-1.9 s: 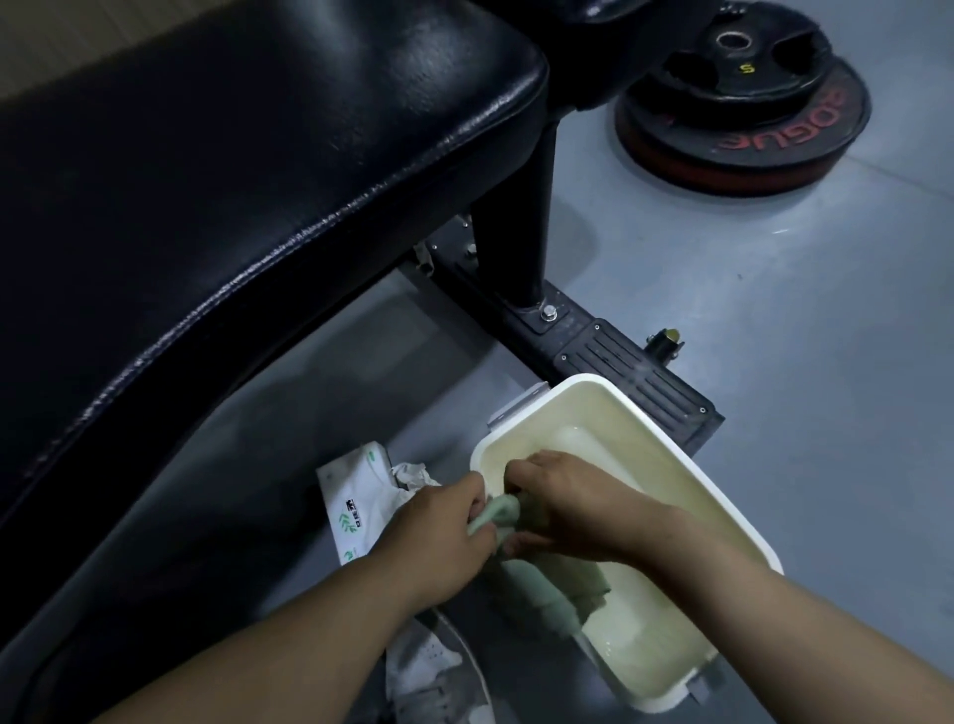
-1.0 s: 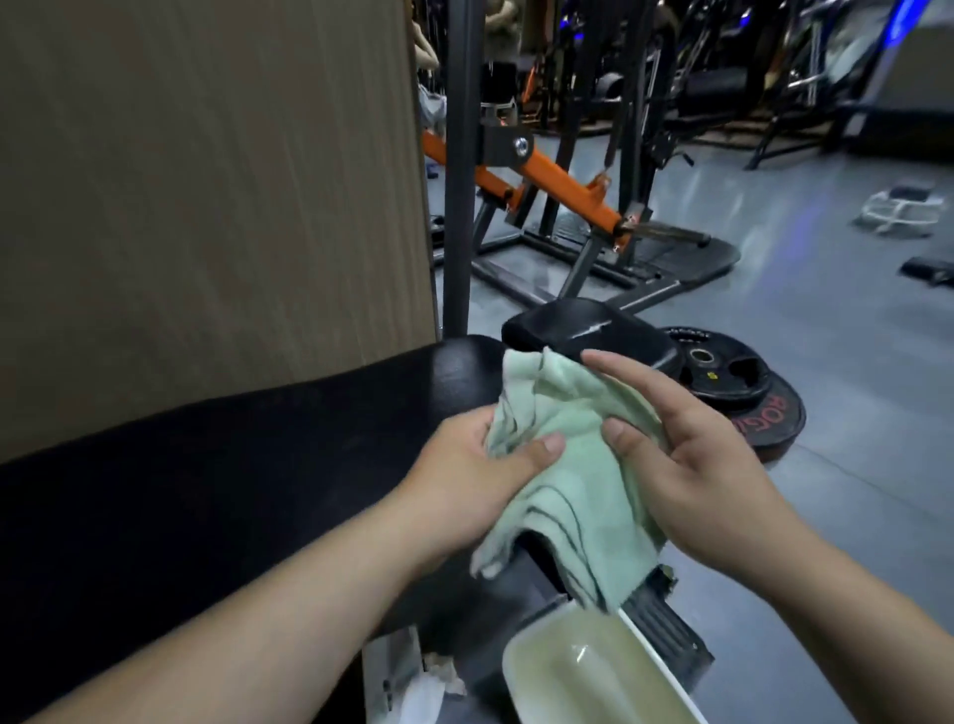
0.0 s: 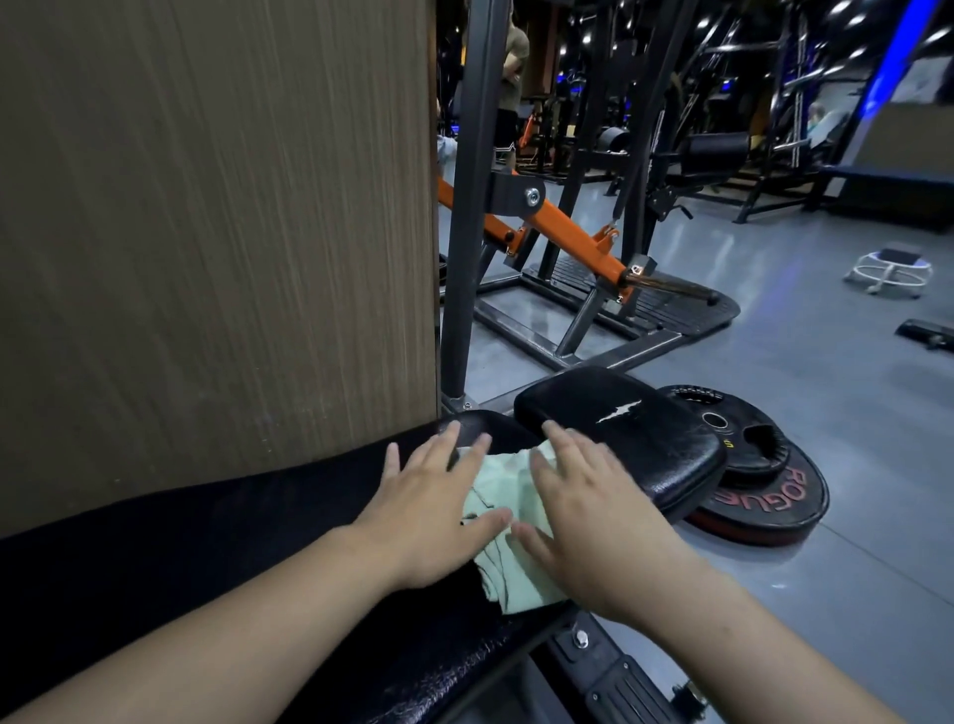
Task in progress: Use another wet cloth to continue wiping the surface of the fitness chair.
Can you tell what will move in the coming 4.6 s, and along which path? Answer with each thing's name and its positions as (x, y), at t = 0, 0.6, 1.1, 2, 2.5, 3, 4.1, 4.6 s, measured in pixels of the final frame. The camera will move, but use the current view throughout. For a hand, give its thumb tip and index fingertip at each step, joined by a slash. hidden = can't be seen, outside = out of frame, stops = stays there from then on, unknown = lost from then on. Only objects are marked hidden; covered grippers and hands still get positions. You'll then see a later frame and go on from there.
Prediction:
light green cloth: (516, 515) (489, 449) (566, 520) (590, 429) (607, 450) (573, 410) (608, 428) (608, 426)
left hand: (507, 507)/(486, 434) (501, 557)/(425, 455) (517, 540)/(426, 448) (593, 528)/(536, 445) stops
right hand: (507, 505)/(540, 436) (462, 459)/(461, 417) (560, 539)/(544, 498) (572, 444)/(557, 404) (591, 476)/(573, 427) (550, 418)/(543, 382) (582, 444)/(580, 406) (582, 445)/(580, 406)

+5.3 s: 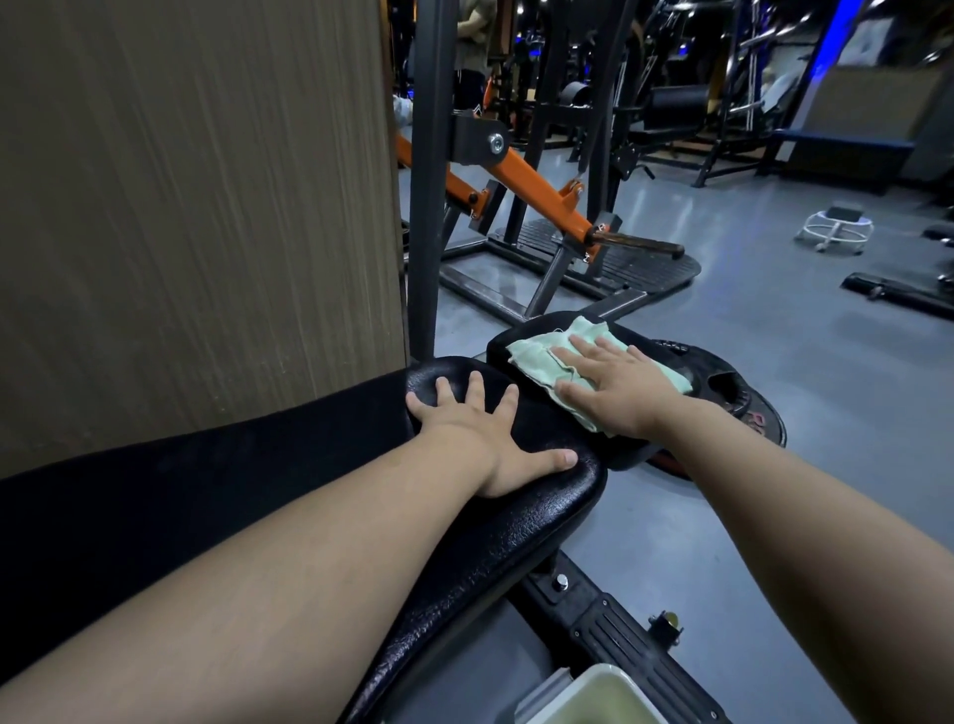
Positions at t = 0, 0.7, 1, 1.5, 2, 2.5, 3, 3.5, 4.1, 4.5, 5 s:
light green cloth: (584, 367) (581, 367) (579, 371) (539, 349) (573, 368) (572, 356) (575, 347) (585, 346) (581, 344) (548, 327) (622, 378)
right hand: (558, 380)/(552, 344) (558, 382)/(550, 346) (560, 390)/(547, 348) (519, 369)/(509, 328) (549, 390)/(537, 344) (564, 371)/(548, 335) (563, 360)/(549, 328) (569, 362)/(556, 329) (575, 354)/(555, 327) (532, 335)/(521, 311) (613, 397)/(580, 365)

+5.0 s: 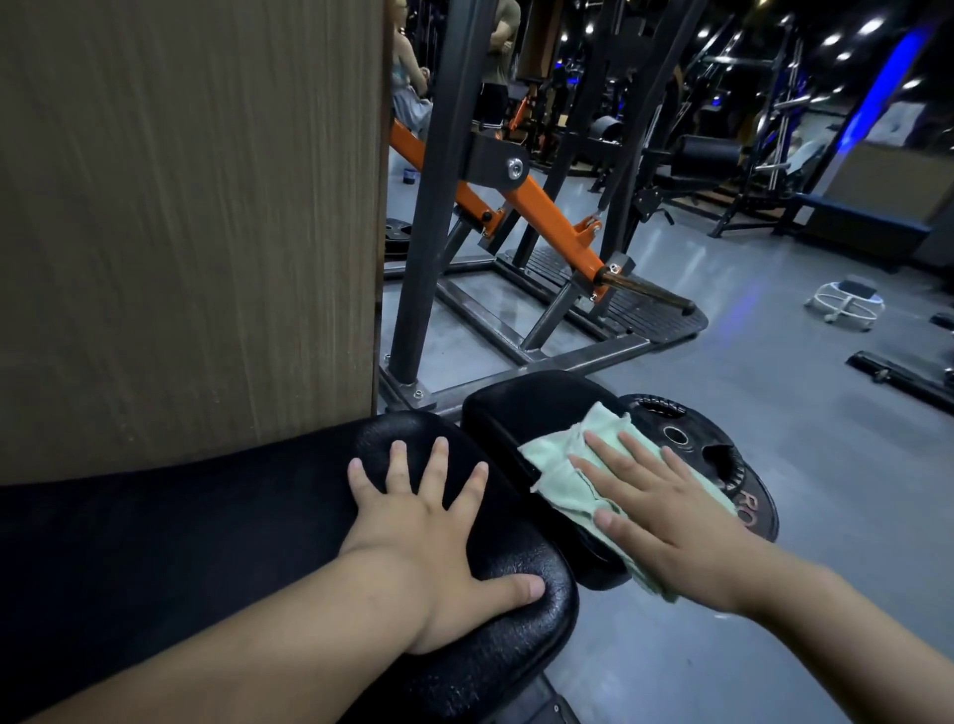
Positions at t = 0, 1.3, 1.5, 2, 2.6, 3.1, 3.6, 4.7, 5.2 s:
light green cloth: (614, 485) (542, 387) (558, 390) (630, 441) (661, 499) (614, 502) (516, 395) (460, 544) (402, 447)
left hand: (537, 582)/(483, 458) (536, 586)/(489, 458) (536, 586)/(489, 458) (542, 585)/(487, 462) (541, 585)/(482, 462) (543, 585)/(481, 461) (536, 580)/(480, 459) (338, 650)/(299, 452) (309, 678)/(280, 482)
right hand: (600, 511)/(566, 456) (530, 378)/(533, 358) (550, 385)/(553, 359) (627, 451)/(625, 409) (652, 519)/(652, 467) (568, 520)/(573, 465) (458, 406)/(462, 368) (416, 595)/(400, 505) (367, 460)/(357, 415)

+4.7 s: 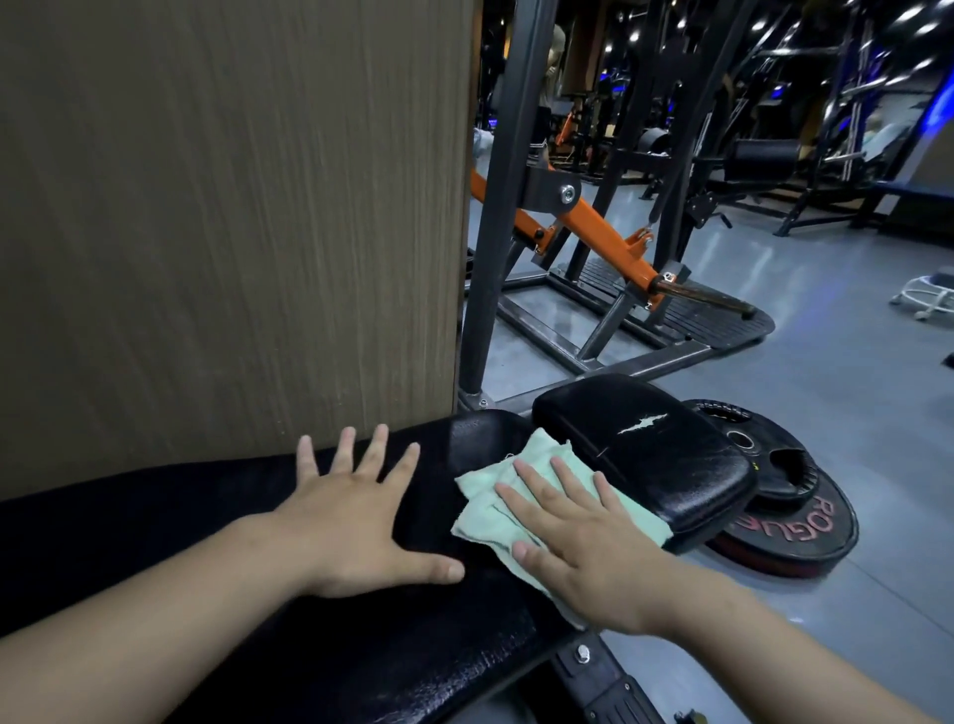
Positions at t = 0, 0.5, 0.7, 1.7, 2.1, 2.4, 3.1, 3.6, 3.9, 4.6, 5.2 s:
light green cloth: (543, 505) (489, 436) (502, 487) (480, 440) (492, 543) (472, 548) (398, 565) (338, 537) (309, 477) outside (214, 505)
left hand: (460, 572)/(415, 437) (440, 592)/(401, 460) (439, 592)/(399, 461) (443, 583)/(400, 460) (439, 583)/(401, 460) (428, 575)/(391, 453) (302, 646)/(279, 503) (261, 616)/(240, 481) (190, 656)/(184, 508) outside/(109, 573) outside/(73, 590)
right hand: (512, 539)/(494, 476) (463, 445)/(451, 411) (471, 505)/(452, 461) (451, 450)/(450, 414) (457, 577)/(445, 511) (436, 588)/(415, 525) (362, 604)/(342, 533) (289, 574)/(280, 510) (262, 498)/(263, 448) outside/(130, 701) (159, 537)/(168, 476)

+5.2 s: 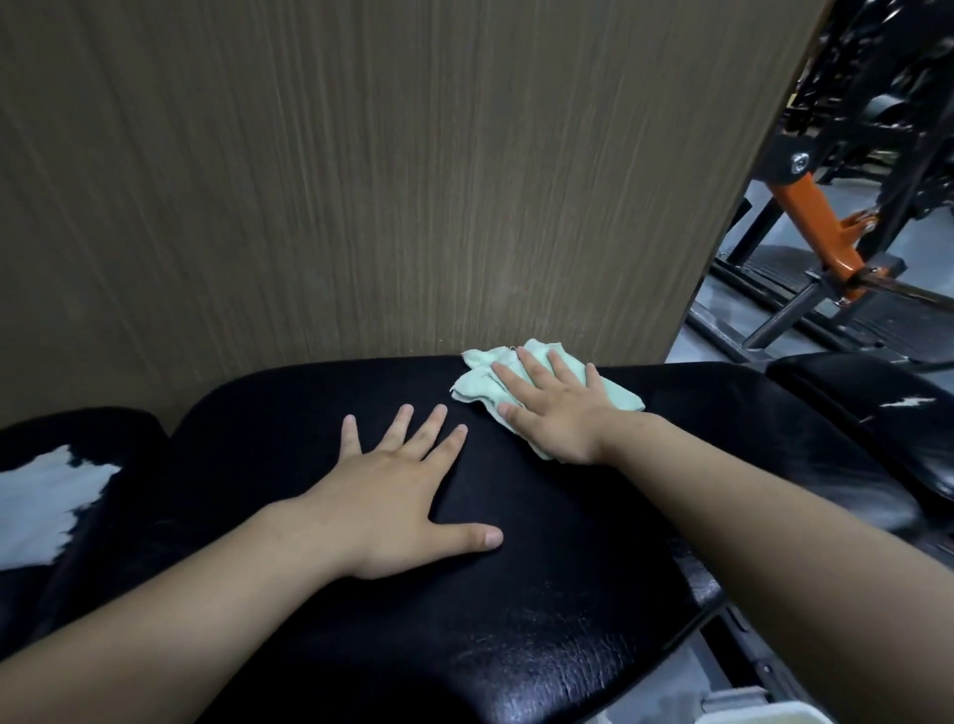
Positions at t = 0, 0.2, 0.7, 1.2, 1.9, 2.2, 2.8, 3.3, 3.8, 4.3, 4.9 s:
light green cloth: (534, 390) (541, 447) (490, 579) (485, 385) (419, 629) (402, 424) (364, 568) (297, 543) (349, 385) (271, 654) (229, 415)
left hand: (498, 537)/(464, 423) (489, 539)/(452, 421) (368, 633)/(379, 472) (367, 630)/(378, 472) (311, 631)/(326, 472) (297, 625)/(310, 467) (259, 612)/(275, 445) (174, 643)/(222, 485) (184, 640)/(224, 485) (53, 621)/(161, 529) (78, 594)/(59, 558)
right hand: (502, 403)/(494, 362) (507, 474)/(489, 416) (455, 637)/(421, 543) (457, 399)/(450, 360) (393, 718)/(340, 614) (372, 455)/(354, 410) (347, 624)/(298, 555) (262, 608)/(232, 530) (315, 404)/(309, 363) outside/(220, 668) (196, 447)/(175, 406)

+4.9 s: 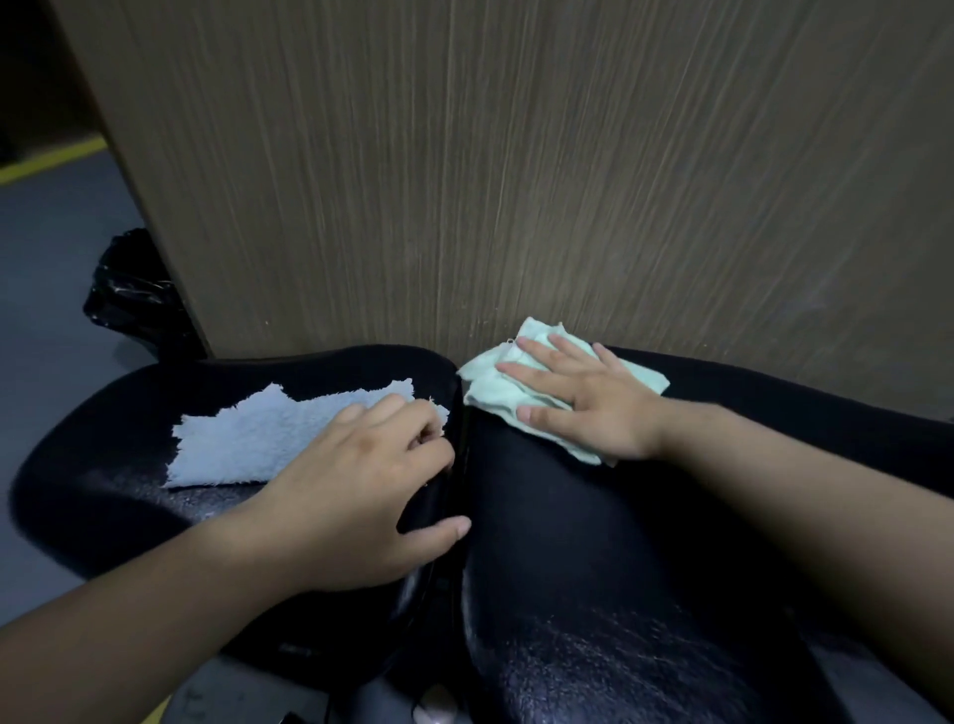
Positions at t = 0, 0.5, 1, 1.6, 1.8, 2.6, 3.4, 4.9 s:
light green cloth: (547, 382) (553, 577) (518, 523) (518, 371) (521, 373) (585, 357) (803, 401) outside
left hand: (466, 518)/(432, 478) (426, 507)/(433, 448) (396, 488)/(405, 470) (396, 480)/(393, 471) (470, 456)/(457, 443) (647, 437)/(611, 402) (829, 439)/(783, 402) outside
right hand: (520, 406)/(495, 362) (533, 652)/(478, 550) (477, 589)/(439, 493) (481, 381)/(474, 346) (485, 375)/(481, 342) (557, 356)/(558, 331) (779, 396)/(763, 360) outside

